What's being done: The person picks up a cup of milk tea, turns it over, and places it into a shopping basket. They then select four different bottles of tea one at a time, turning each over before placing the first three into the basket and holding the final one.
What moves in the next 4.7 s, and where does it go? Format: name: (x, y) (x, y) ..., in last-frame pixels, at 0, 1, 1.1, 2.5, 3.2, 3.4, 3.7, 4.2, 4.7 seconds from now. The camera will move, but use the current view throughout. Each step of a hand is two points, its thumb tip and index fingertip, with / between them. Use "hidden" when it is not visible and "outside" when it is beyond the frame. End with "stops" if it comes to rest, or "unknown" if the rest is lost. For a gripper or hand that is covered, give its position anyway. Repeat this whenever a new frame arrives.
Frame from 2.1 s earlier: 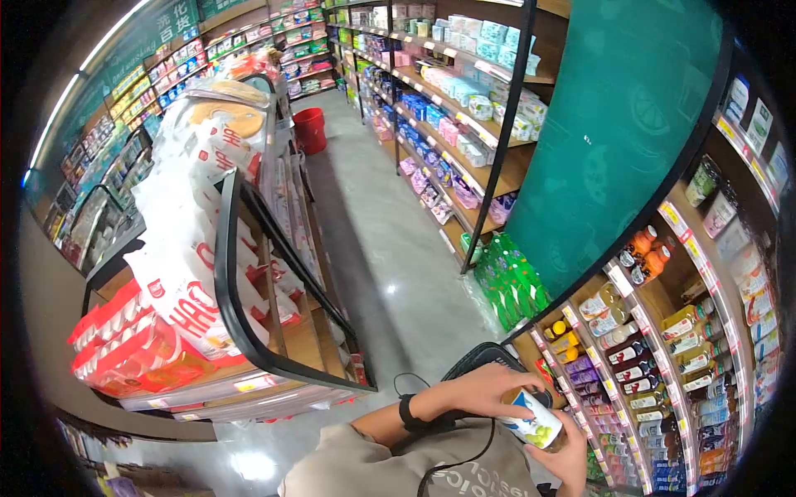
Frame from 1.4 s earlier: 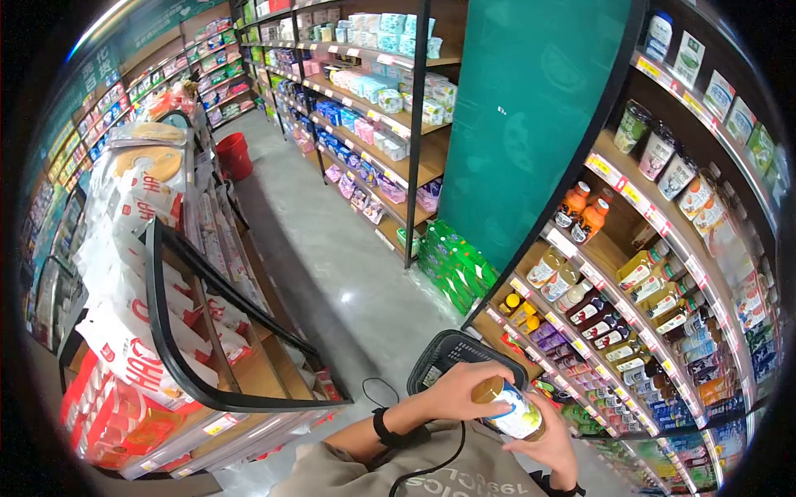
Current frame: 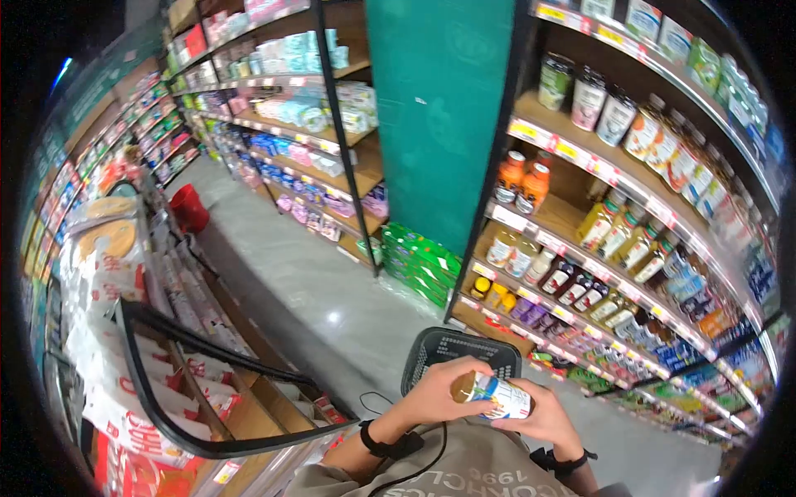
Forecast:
tea bottle with blue and white label: (495, 396) (519, 389) (519, 388) (502, 375) (483, 373) (481, 370) (479, 361) hidden hidden
left hand: (490, 407)/(490, 376) (493, 415)/(501, 381) (494, 414)/(502, 382) (456, 402)/(454, 377) (425, 424)/(423, 421) (429, 420)/(426, 419) (441, 414)/(436, 412) (467, 381)/(467, 371) (558, 376)/(566, 357)
right hand: (493, 427)/(506, 389) (504, 426)/(516, 388) (505, 426)/(516, 387) (499, 399)/(504, 400) (477, 387)/(484, 390) (480, 386)/(492, 384) (488, 391)/(489, 390) (555, 383)/(552, 382) (659, 355)/(657, 351)

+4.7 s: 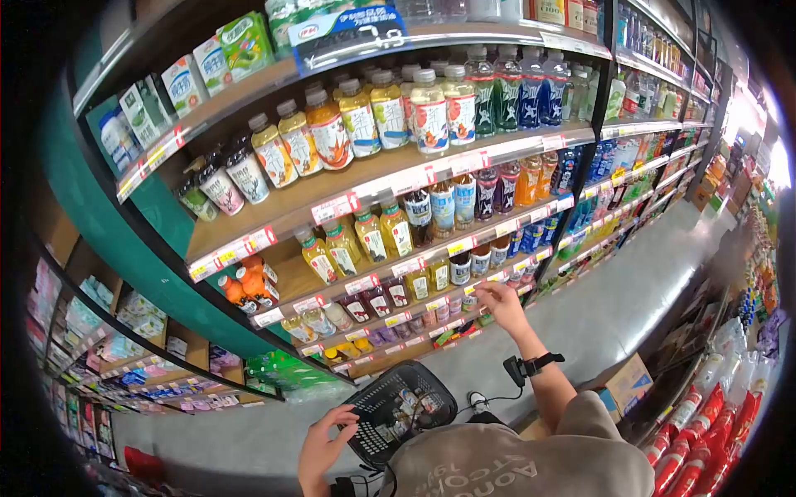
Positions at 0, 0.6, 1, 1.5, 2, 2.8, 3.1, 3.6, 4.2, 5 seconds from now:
tea bottle with red and white grapefruit label: (428, 114) (428, 114) (426, 111) (419, 116) (450, 233) (436, 334) (420, 348) (406, 356) (404, 358) (402, 363)
left hand: (356, 429)/(352, 408) (438, 190)/(417, 162) (453, 126)/(408, 102) (446, 129)/(401, 99) (485, 253)/(443, 219) (448, 363)/(418, 330) (444, 389)/(406, 344) (435, 400)/(397, 355) (434, 399)/(399, 356) (437, 404)/(399, 363)
right hand: (477, 294)/(476, 290) (505, 274)/(499, 273) (529, 278)/(523, 279) (500, 277)/(495, 279) (498, 286)/(481, 257) (455, 372)/(427, 344) (437, 380)/(411, 360) (418, 381)/(396, 367) stops

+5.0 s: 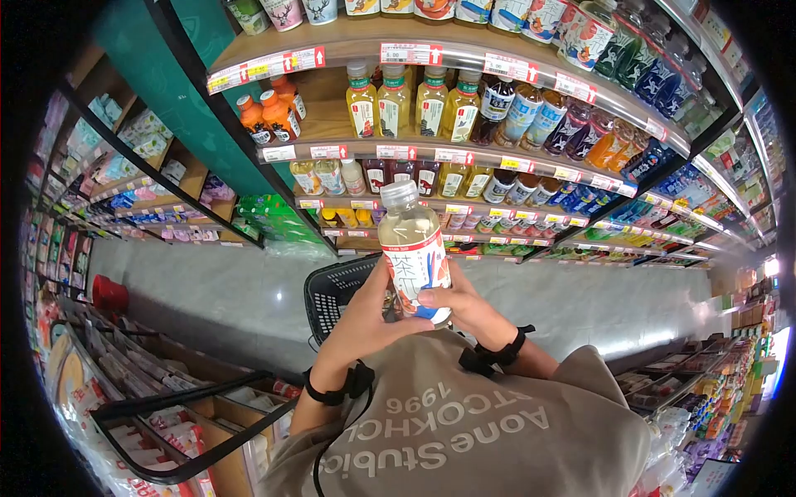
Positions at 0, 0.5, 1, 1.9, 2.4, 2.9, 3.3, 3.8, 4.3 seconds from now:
tea bottle with red and white grapefruit label: (414, 257) (408, 258) (411, 263) (391, 254) (371, 276) (334, 270) (369, 264) (451, 244) (441, 248)
left hand: (433, 325)/(411, 256) (426, 325)/(406, 255) (427, 329)/(407, 259) (412, 328)/(366, 242) (398, 341)/(378, 256) (341, 323)/(356, 248) (384, 309)/(368, 259) (438, 374)/(458, 338) (408, 333)/(421, 299)
right hand: (420, 294)/(402, 264) (413, 298)/(397, 271) (415, 306)/(398, 278) (438, 303)/(413, 248) (470, 343)/(419, 289) (470, 346)/(426, 323) (452, 324)/(420, 256) (467, 271)/(447, 240) (460, 276)/(438, 244)

